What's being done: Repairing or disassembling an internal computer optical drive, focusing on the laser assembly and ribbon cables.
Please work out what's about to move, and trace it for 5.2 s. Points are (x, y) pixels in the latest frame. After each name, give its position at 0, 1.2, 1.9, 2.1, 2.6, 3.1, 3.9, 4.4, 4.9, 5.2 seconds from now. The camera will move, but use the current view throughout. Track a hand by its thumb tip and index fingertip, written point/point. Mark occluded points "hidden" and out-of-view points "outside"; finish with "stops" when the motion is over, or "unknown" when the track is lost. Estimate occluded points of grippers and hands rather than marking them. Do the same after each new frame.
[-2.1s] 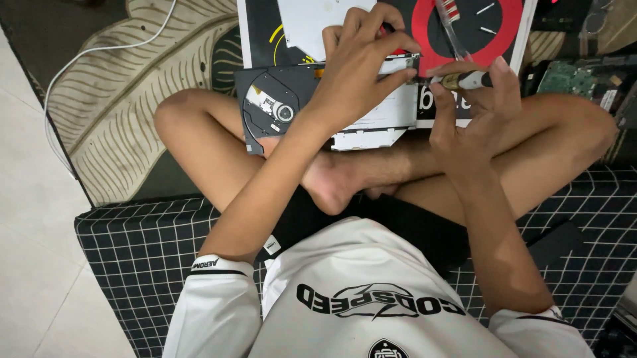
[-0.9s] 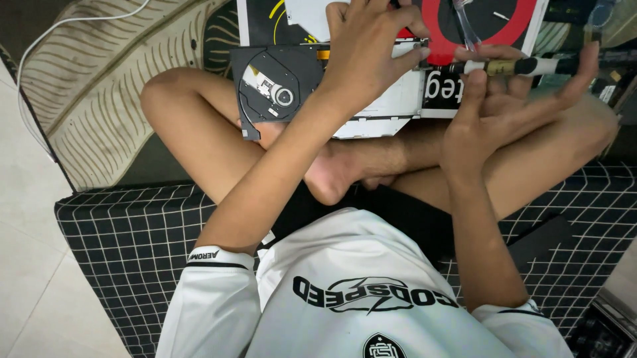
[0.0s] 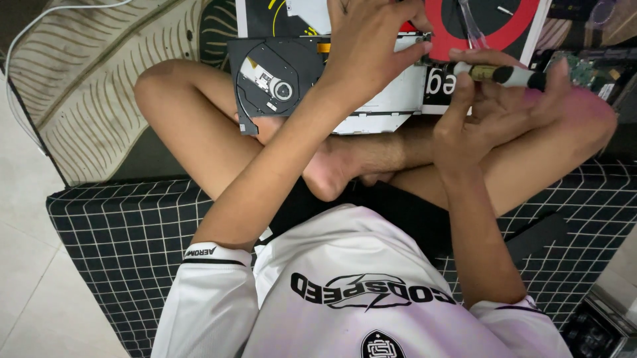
precision screwdriver with black and white handle: (490, 74) (472, 51) (475, 53) (479, 46) (471, 59) (473, 54) (479, 51) (497, 49) (481, 52) (479, 52)
left hand: (425, 46)/(421, 31) (431, 42)/(428, 30) (435, 42)/(428, 32) (434, 45)/(430, 32) (436, 43)/(426, 33) (439, 45)/(429, 32) (437, 44)/(429, 32) (435, 44)/(426, 34) stops
right hand: (470, 77)/(556, 73) (453, 56)/(504, 27) (439, 56)/(497, 34) (457, 57)/(522, 22) (437, 58)/(481, 54) (445, 59)/(494, 34) (444, 56)/(519, 34) (474, 58)/(555, 33) (463, 58)/(529, 35) (449, 60)/(518, 39)

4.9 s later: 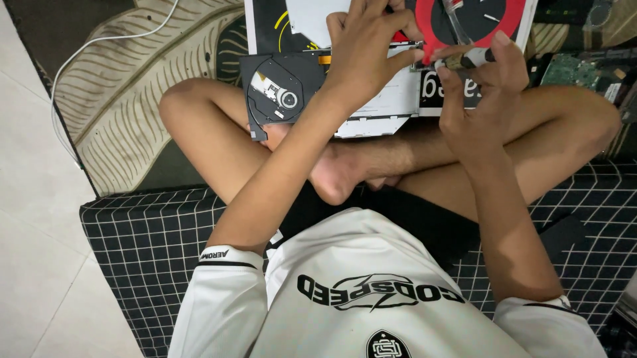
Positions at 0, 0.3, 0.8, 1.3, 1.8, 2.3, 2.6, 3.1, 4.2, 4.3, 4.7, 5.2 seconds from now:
precision screwdriver with black and white handle: (463, 61) (461, 60) (462, 57) (465, 51) (460, 58) (481, 57) (492, 55) (467, 62) (467, 62) (465, 64) (466, 63) (505, 60)
left hand: (420, 53)/(410, 45) (419, 53)/(409, 45) (409, 65)/(415, 43) (404, 69)/(410, 40) (405, 65)/(410, 37) (404, 67)/(408, 38) (404, 67)/(409, 40) (403, 66)/(409, 38) (406, 67)/(411, 36) (407, 67)/(412, 37) (406, 66)/(411, 35) (411, 57)/(409, 45)
right hand: (448, 66)/(503, 42) (436, 70)/(493, 47) (432, 66)/(501, 28) (442, 60)/(487, 40) (443, 67)/(501, 41) (459, 64)/(549, 49) (463, 61)/(558, 46) (445, 69)/(520, 51) (448, 69)/(519, 53) (447, 69)/(516, 55) (447, 70)/(520, 56) (480, 63)/(587, 54)

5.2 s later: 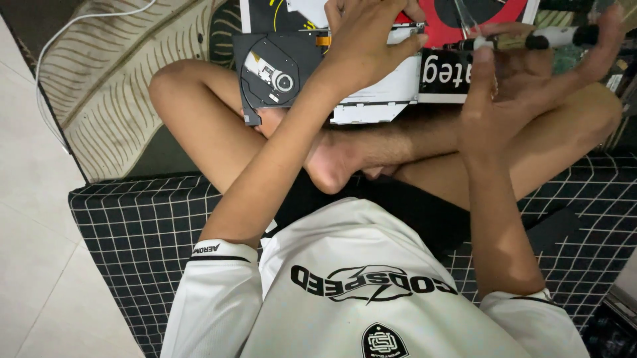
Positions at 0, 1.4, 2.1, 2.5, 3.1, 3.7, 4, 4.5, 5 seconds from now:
precision screwdriver with black and white handle: (520, 41) (562, 161) (547, 188) (569, 71) (494, 30) (489, 34) (481, 32) (477, 37) (478, 36)
left hand: (418, 38)/(416, 24) (437, 169)/(441, 146) (423, 159)/(432, 151) (419, 70)/(421, 33) (424, 53)/(421, 27) (422, 57)/(419, 31) (423, 57)/(417, 33) (419, 59)/(416, 32) (417, 57)/(413, 31)
right hand: (491, 45)/(611, 33) (525, 174)/outside (502, 168)/(633, 169) (525, 76)/(624, 75) (474, 42)/(576, 10) (475, 44)/(564, 15) (465, 45)/(550, 1) (466, 50)/(536, 20) (465, 46)/(541, 17)

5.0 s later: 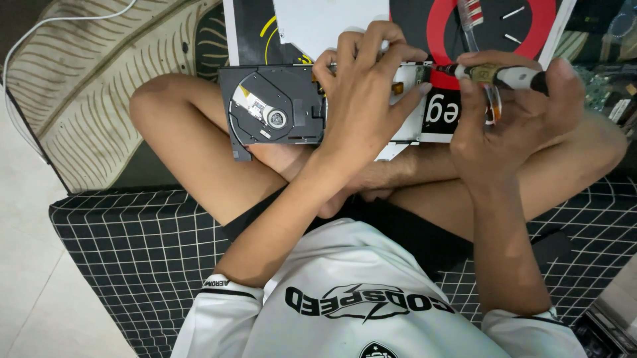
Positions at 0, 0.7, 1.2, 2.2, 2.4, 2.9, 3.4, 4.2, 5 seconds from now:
precision screwdriver with black and white handle: (488, 74) (584, 167) (617, 263) (610, 284) (610, 281) (604, 282) (620, 243) (496, 69) (491, 71)
left hand: (421, 85)/(418, 59) (451, 141)/(462, 126) (454, 197)/(465, 189) (449, 220)/(446, 217) (454, 221)/(451, 221) (455, 222)/(454, 220) (447, 182)/(453, 135) (431, 89)/(429, 68) (427, 90)/(428, 68)
right hand: (472, 77)/(560, 70) (531, 150)/(600, 142) (549, 224)/outside (546, 253)/outside (544, 248)/outside (543, 249)/outside (559, 204)/(615, 197) (476, 78)/(577, 58) (475, 82)/(560, 61)

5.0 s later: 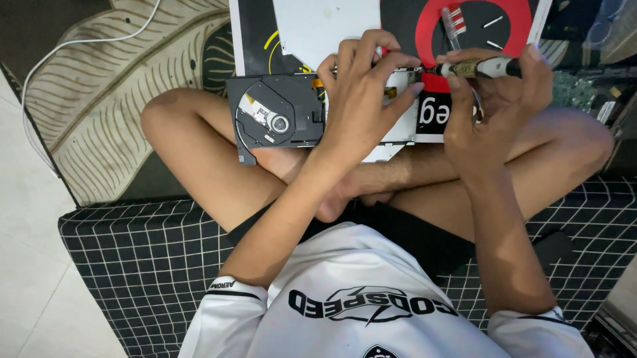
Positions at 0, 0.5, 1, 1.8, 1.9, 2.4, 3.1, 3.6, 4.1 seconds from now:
precision screwdriver with black and white handle: (472, 69) (457, 66) (455, 61) (455, 60) (460, 60) (452, 55) (453, 60) (461, 51) (458, 57)
left hand: (415, 87)/(414, 67) (412, 87)/(411, 66) (417, 87)/(413, 68) (415, 79)/(417, 67) (409, 77)/(418, 67) (412, 101)/(421, 68) stops
right hand: (459, 81)/(530, 55) (438, 74)/(489, 44) (432, 71)/(476, 34) (443, 73)/(485, 46) (435, 67)/(501, 35) (445, 70)/(470, 31) (435, 72)/(473, 35) (441, 68)/(492, 22) (435, 70)/(491, 29)

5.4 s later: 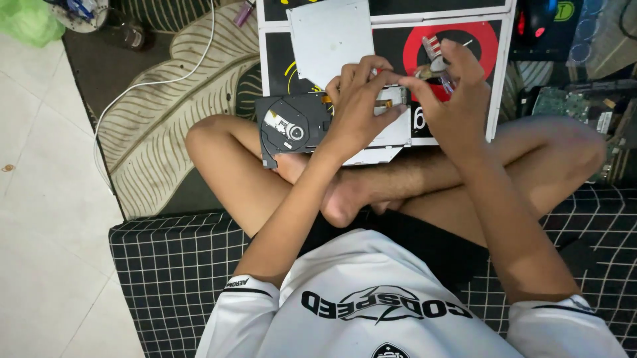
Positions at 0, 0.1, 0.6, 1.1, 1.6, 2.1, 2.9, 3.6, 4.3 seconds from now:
precision screwdriver with black and white handle: (431, 69) (427, 65) (425, 74) (419, 74) (427, 72) (422, 59) (415, 57) (547, 135) (527, 133)
left hand: (400, 110)/(401, 85) (400, 110)/(401, 85) (398, 111)/(402, 86) (401, 109)/(402, 84) (400, 111)/(402, 83) (397, 102)/(399, 75) (395, 104)/(395, 77) (341, 48)/(340, 29) (332, 41)/(331, 42)
right hand: (406, 82)/(446, 49) (409, 83)/(439, 44) (409, 82)/(431, 52) (407, 84)/(431, 47) (408, 82)/(440, 43) (412, 73)/(424, 30) (402, 77)/(423, 26) (515, 129)/(623, 131) (496, 135)/(614, 124)

